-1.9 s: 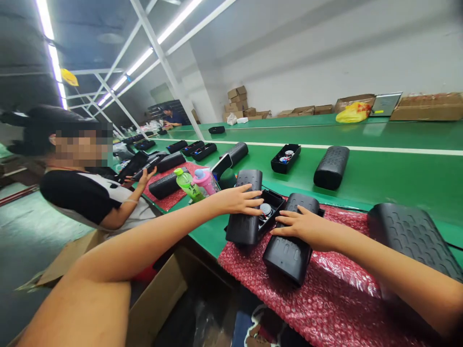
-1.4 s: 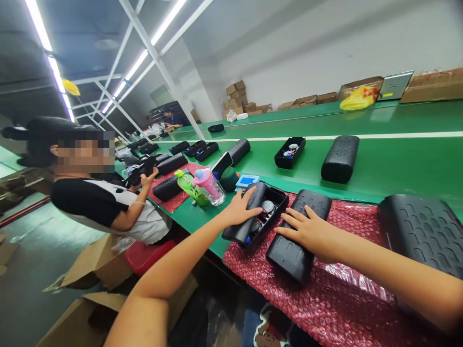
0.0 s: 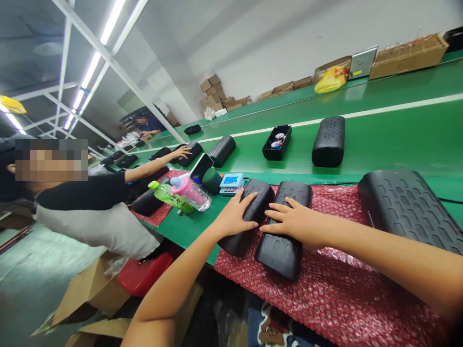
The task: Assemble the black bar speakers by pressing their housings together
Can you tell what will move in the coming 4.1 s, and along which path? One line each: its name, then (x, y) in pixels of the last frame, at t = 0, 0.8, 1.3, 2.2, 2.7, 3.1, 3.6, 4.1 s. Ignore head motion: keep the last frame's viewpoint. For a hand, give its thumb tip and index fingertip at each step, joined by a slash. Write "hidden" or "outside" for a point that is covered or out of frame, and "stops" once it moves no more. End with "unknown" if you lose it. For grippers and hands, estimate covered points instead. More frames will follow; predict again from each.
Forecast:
left hand: (256, 226)/(255, 193) (261, 221)/(258, 192) (260, 219)/(257, 192) (259, 218)/(257, 192) (260, 218)/(258, 191) (260, 219)/(258, 192) (261, 218)/(258, 191) (258, 215)/(252, 188)
right hand: (302, 241)/(260, 230) (303, 252)/(259, 234) (299, 255)/(259, 234) (299, 255)/(260, 235) (304, 257)/(259, 234) (299, 253)/(258, 237) (291, 269)/(251, 241) (255, 223)/(257, 214)

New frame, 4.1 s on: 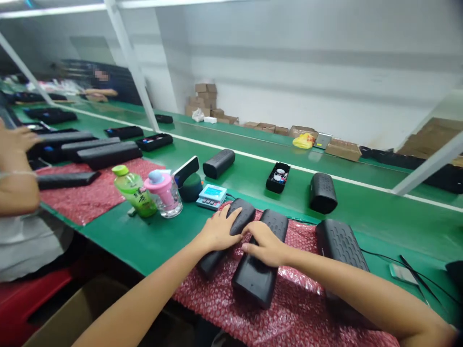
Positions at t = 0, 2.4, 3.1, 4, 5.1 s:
black bar speaker: (226, 236) (233, 221) (218, 231) (264, 286) (261, 273)
black bar speaker: (261, 257) (259, 244) (255, 253) hidden (300, 297)
black textured speaker cover: (343, 262) (384, 277) (395, 284) stops
left hand: (242, 237)/(240, 209) (233, 229)/(234, 205) (227, 229)/(229, 201) (266, 268)/(247, 237) (265, 274)/(245, 245)
right hand: (243, 246)/(244, 237) (386, 261)/(380, 261) (265, 242)/(265, 243) unknown

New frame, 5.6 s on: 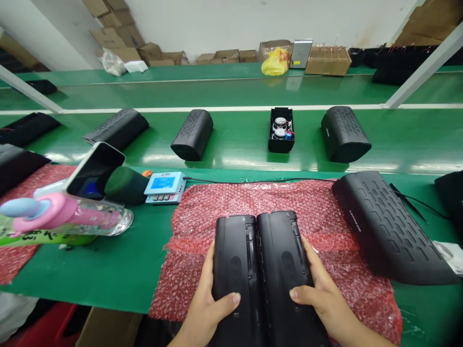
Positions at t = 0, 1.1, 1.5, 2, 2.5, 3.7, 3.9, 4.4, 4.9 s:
black bar speaker: (237, 282) (237, 289) (239, 291) (238, 291) (237, 294) (236, 282) (234, 274) (236, 284) (236, 286)
open speaker housing with drivers: (281, 130) (281, 130) (281, 130) (281, 130) (281, 130) (281, 130) (288, 126) (299, 129) (314, 194)
left hand: (238, 287)/(214, 243) (238, 290)/(215, 241) (239, 289)/(216, 242) (239, 291)/(216, 242) (237, 293)/(215, 242) (234, 295)/(215, 244) (234, 289)/(214, 245) (218, 268)/(216, 244) (219, 264)/(215, 240)

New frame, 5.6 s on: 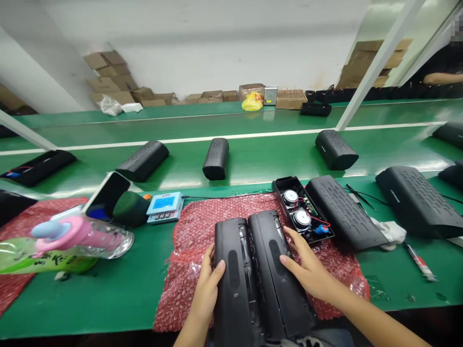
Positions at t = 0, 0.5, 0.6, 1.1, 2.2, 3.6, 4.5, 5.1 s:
black bar speaker: (236, 281) (235, 284) (236, 283) (237, 283) (233, 268) (235, 277) stops
left hand: (220, 257)/(214, 242) (233, 253)/(214, 233) (234, 253)/(214, 233) (234, 251)/(218, 234) (235, 250)/(218, 232) (235, 251)/(218, 232) (238, 267)/(216, 233) (235, 250)/(218, 228)
right hand: (284, 256)/(284, 229) (274, 243)/(278, 219) (273, 242)/(278, 219) (272, 243)/(278, 220) (275, 244)/(283, 224) (273, 242)/(280, 222) (278, 258)/(280, 221) (271, 240)/(278, 220)

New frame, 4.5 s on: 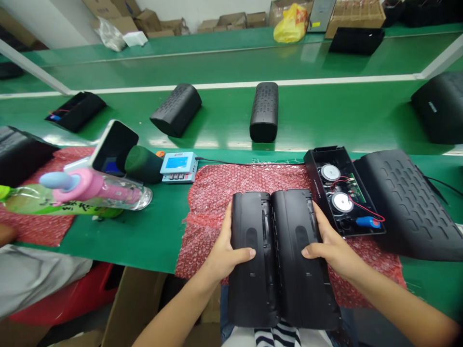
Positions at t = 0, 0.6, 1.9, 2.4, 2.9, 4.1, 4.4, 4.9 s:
left hand: (256, 250)/(231, 204) (254, 229)/(234, 199) (254, 252)/(230, 214) (253, 253)/(231, 214) (254, 252)/(230, 214) (254, 251)/(232, 212) stops
right hand: (305, 247)/(309, 201) (298, 225)/(306, 200) (304, 251)/(316, 217) (304, 251)/(317, 217) (303, 251)/(316, 216) (303, 250)/(316, 216) (304, 251)/(317, 216) (303, 247)/(316, 215)

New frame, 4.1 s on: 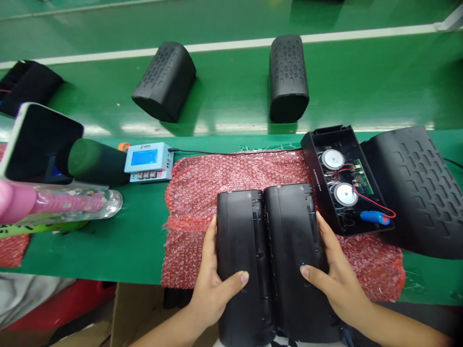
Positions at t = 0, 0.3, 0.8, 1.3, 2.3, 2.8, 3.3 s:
black bar speaker: (243, 265) (243, 264) (244, 265) (243, 263) (241, 258) (226, 253) (211, 248)
black bar speaker: (299, 260) (299, 260) (299, 258) (298, 257) (294, 253) (290, 250) (291, 250)
left hand: (245, 266)/(216, 219) (245, 267)/(216, 220) (245, 264)/(215, 217) (244, 256)/(219, 216) (240, 232)/(219, 200) unknown
right hand: (303, 259)/(317, 215) (304, 259)/(317, 215) (302, 255)/(316, 213) (302, 248)/(310, 212) (294, 223)/(305, 207) (279, 243)/(302, 209) (277, 242)/(272, 209)

